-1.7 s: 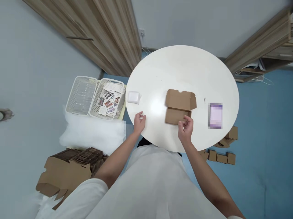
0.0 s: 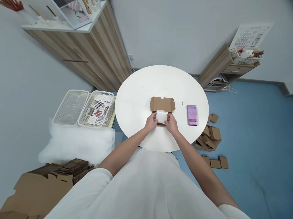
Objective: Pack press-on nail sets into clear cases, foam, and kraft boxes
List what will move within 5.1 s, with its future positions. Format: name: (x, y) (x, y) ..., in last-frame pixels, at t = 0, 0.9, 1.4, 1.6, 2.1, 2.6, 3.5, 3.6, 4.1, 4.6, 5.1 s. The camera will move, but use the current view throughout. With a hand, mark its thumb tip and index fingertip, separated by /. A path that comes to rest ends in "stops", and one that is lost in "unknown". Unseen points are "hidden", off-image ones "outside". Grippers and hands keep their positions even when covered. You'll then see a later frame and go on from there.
brown kraft mailer box: (162, 114) (162, 114) (161, 115) (161, 115) (161, 120) (161, 123) (157, 124) (157, 124) (158, 123) (158, 122) (157, 125)
left hand: (156, 121)/(157, 114) (149, 110)/(147, 110) (143, 103)/(151, 105) (144, 105)/(153, 109) (151, 114)/(153, 119) (149, 125)/(148, 120) (149, 135)/(149, 121) (148, 131)/(149, 122) (147, 122)/(148, 122) (147, 122)/(149, 115) (145, 121)/(147, 118)
right hand: (166, 122)/(166, 117) (172, 115)/(175, 111) (176, 104)/(170, 106) (176, 108)/(171, 107) (174, 118)/(171, 118) (172, 128)/(173, 124) (166, 131)/(168, 124) (166, 131)/(168, 123) (168, 121)/(166, 124) (167, 120)/(167, 126) (167, 126)/(167, 122)

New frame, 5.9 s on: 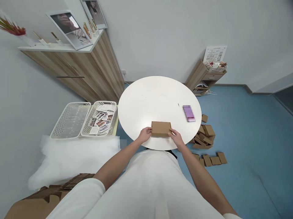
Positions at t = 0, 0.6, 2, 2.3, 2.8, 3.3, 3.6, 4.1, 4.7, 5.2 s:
brown kraft mailer box: (161, 128) (162, 136) (211, 140) (210, 130) stops
left hand: (152, 133)/(154, 129) (154, 132)/(150, 128) (230, 138)/(227, 128) (219, 140)/(215, 133) (188, 134)/(184, 131) (160, 138)/(157, 136) (160, 137)/(158, 135) (163, 133)/(160, 130) (137, 139)/(133, 136) (105, 132)/(102, 129)
right hand: (169, 133)/(170, 129) (173, 136)/(175, 133) (242, 146)/(250, 144) (234, 149)/(237, 146) (210, 138)/(210, 132) (187, 124)/(189, 119) (185, 120)/(187, 115) (182, 118)/(181, 114) (151, 124)/(147, 119) (118, 123)/(115, 121)

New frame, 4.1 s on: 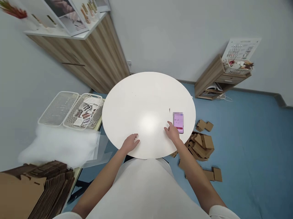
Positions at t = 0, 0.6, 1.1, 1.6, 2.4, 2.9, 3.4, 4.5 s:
card of dark press-on nails: hidden hidden hidden (87, 109) (86, 109) (91, 115) (132, 134) (136, 137)
left hand: (139, 140)/(138, 135) (108, 142)/(106, 136) (79, 128)/(80, 124) (88, 112)/(87, 111) (86, 112)/(86, 111) (87, 118)/(89, 117) (128, 138)/(128, 138) (132, 137)/(132, 139)
right hand: (165, 128)/(167, 122) (127, 128)/(125, 122) (95, 120)/(93, 118) (87, 116)/(84, 112) (85, 115)/(86, 111) (93, 115)/(97, 109) (136, 132)/(138, 128) (142, 140)/(144, 140)

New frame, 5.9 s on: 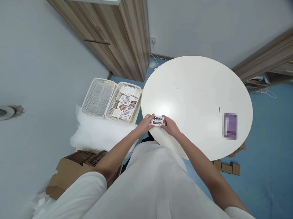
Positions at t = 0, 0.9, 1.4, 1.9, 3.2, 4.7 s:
card of dark press-on nails: (158, 120) (149, 114) (150, 108) stops
left hand: (154, 125)/(156, 114) (145, 120)/(146, 112) (146, 116)/(147, 106) (147, 115)/(147, 106) (114, 151)/(113, 141) (94, 104)/(92, 98)
right hand: (162, 126)/(161, 116) (151, 122)/(155, 115) (150, 117)/(154, 109) (150, 117)/(154, 108) (124, 139)/(125, 133) (97, 101)/(99, 96)

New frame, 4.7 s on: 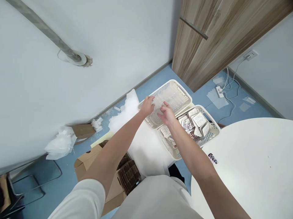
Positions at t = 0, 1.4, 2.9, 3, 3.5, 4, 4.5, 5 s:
clear hinged plastic case: (157, 103) outside outside outside outside outside outside outside
left hand: (153, 105)/(155, 98) outside outside outside outside outside outside outside
right hand: (161, 109)/(164, 102) outside outside outside outside outside outside outside

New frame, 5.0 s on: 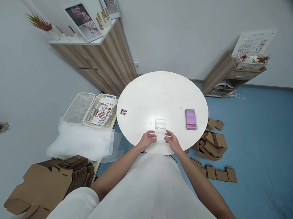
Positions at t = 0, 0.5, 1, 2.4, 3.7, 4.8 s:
card of dark press-on nails: (124, 112) (124, 112) (124, 112) (124, 112) (144, 125) (159, 128)
left hand: (157, 140)/(155, 133) (155, 138)/(155, 132) (156, 137)/(155, 129) (122, 116)/(122, 108) (141, 129)/(144, 120) (154, 135)/(156, 124)
right hand: (166, 136)/(167, 130) (163, 136)/(164, 131) (163, 131)/(164, 127) (126, 117)/(128, 109) (147, 131)/(150, 121) (161, 134)/(162, 126)

